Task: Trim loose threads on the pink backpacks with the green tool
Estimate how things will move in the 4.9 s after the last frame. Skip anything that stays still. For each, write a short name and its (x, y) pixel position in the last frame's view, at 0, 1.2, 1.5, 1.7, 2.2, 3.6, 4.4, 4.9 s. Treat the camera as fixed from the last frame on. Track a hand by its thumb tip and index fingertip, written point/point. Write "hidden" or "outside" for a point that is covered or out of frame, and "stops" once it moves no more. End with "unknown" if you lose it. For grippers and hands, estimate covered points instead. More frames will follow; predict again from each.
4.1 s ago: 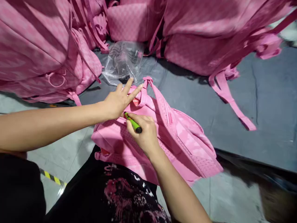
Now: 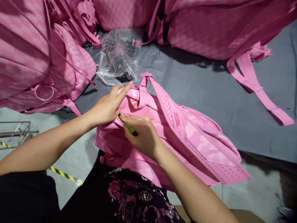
green thread-trimming tool: (129, 126) (139, 125) (131, 125) (129, 125) (127, 124) hidden hidden (165, 65)
pink backpack: (165, 141) (170, 144) (169, 142) (169, 142) (164, 143) (144, 130) stops
clear plastic bag of black cards: (119, 57) (119, 57) (119, 57) (119, 57) (119, 57) (113, 54) (125, 59) (122, 46)
left hand: (118, 110)/(131, 83) (120, 111)/(132, 82) (119, 111)/(131, 83) (119, 110)/(131, 83) (116, 110)/(130, 86) (115, 76)/(113, 58) (134, 66)/(132, 59) (134, 62)/(131, 51)
right hand: (128, 125)/(121, 121) (133, 125)/(127, 119) (129, 126)/(122, 119) stops

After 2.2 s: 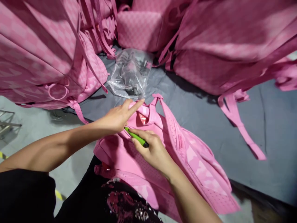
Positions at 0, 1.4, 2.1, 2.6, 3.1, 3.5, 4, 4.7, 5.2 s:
green thread-trimming tool: (137, 138) hidden hidden (175, 88) (208, 100) outside (244, 152) (190, 152) (170, 151)
pink backpack: (165, 161) (146, 144) (146, 144) (146, 144) (146, 144) (146, 144) (150, 160) (150, 160) (147, 159)
clear plastic bag of black cards: (130, 74) (130, 68) (139, 74) (141, 64) (143, 76) stops
black card: hidden hidden hidden hidden (175, 72) (291, 106) (191, 133) (138, 140) hidden
left hand: (126, 121)/(144, 101) (129, 88)/(130, 72) (147, 83)/(145, 76) (149, 81)/(148, 69) (184, 73)/(172, 68) outside/(217, 94) (132, 138)/(123, 110) (120, 142)/(112, 120) (117, 139)/(115, 127)

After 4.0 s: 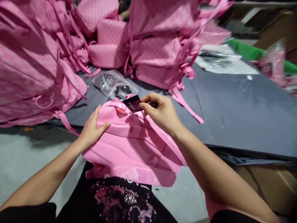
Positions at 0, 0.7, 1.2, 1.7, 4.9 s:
green thread-trimming tool: (153, 105) (142, 118) (136, 125) hidden hidden
black card: (133, 103) (116, 127) hidden hidden hidden
left hand: (109, 122)/(100, 106) (104, 133)/(94, 116) (101, 132)/(98, 124) (101, 130)/(99, 123) unknown
right hand: (141, 105)/(141, 106) (119, 126)/(118, 131) (110, 125)/(109, 127) (106, 122)/(106, 123) unknown

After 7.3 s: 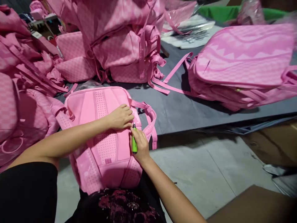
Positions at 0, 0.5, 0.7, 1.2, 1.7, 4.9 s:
green thread-trimming tool: (134, 141) (133, 136) (138, 135) (136, 116) (134, 116) hidden
pink backpack: (103, 139) (103, 133) (100, 131) (97, 128) (96, 124) (81, 142)
left hand: (134, 125)/(130, 119) (118, 96)/(112, 92) (123, 115)/(118, 106) (121, 120)/(118, 118) (122, 119)/(118, 119) (98, 127)/(94, 109)
right hand: (133, 137)/(132, 126) (132, 135)/(130, 125) (131, 131)/(132, 121) (127, 112)/(126, 115) (126, 114)/(125, 116) (68, 128)/(65, 113)

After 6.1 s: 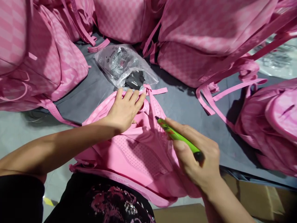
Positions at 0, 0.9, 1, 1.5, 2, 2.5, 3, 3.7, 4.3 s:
green thread-trimming tool: (180, 139) (150, 132) (147, 131) (149, 130) (146, 128) (135, 130) (136, 131) (121, 125) (125, 127)
pink backpack: (137, 152) (134, 150) (134, 150) (135, 151) (136, 154) (136, 158) (140, 160) (138, 158) (137, 158)
left hand: (135, 117)/(143, 93) (134, 111)/(143, 94) (134, 111)/(143, 94) (133, 110)/(141, 94) (133, 110)/(142, 94) (112, 116)/(135, 90) (104, 113)/(134, 92) (104, 111)/(115, 86) (106, 112)/(115, 87)
right hand: (169, 135)/(162, 118) (140, 133)/(133, 130) (141, 132)/(134, 130) (141, 131)/(132, 131) (140, 131)/(134, 133) (129, 132)/(122, 123) (131, 133)/(123, 123) (117, 127)/(111, 118) (115, 124)/(112, 118)

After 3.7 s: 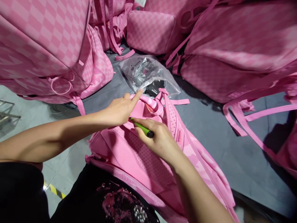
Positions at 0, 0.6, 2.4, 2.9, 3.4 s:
green thread-trimming tool: (143, 128) (147, 131) (214, 90) (212, 88) (210, 86)
pink backpack: (155, 164) (154, 165) (144, 156) (138, 137) (138, 150)
black card: hidden hidden (188, 81) (184, 82) (178, 84)
right hand: (140, 129)/(134, 121) (138, 127)/(134, 120) (197, 84)/(197, 89) unknown

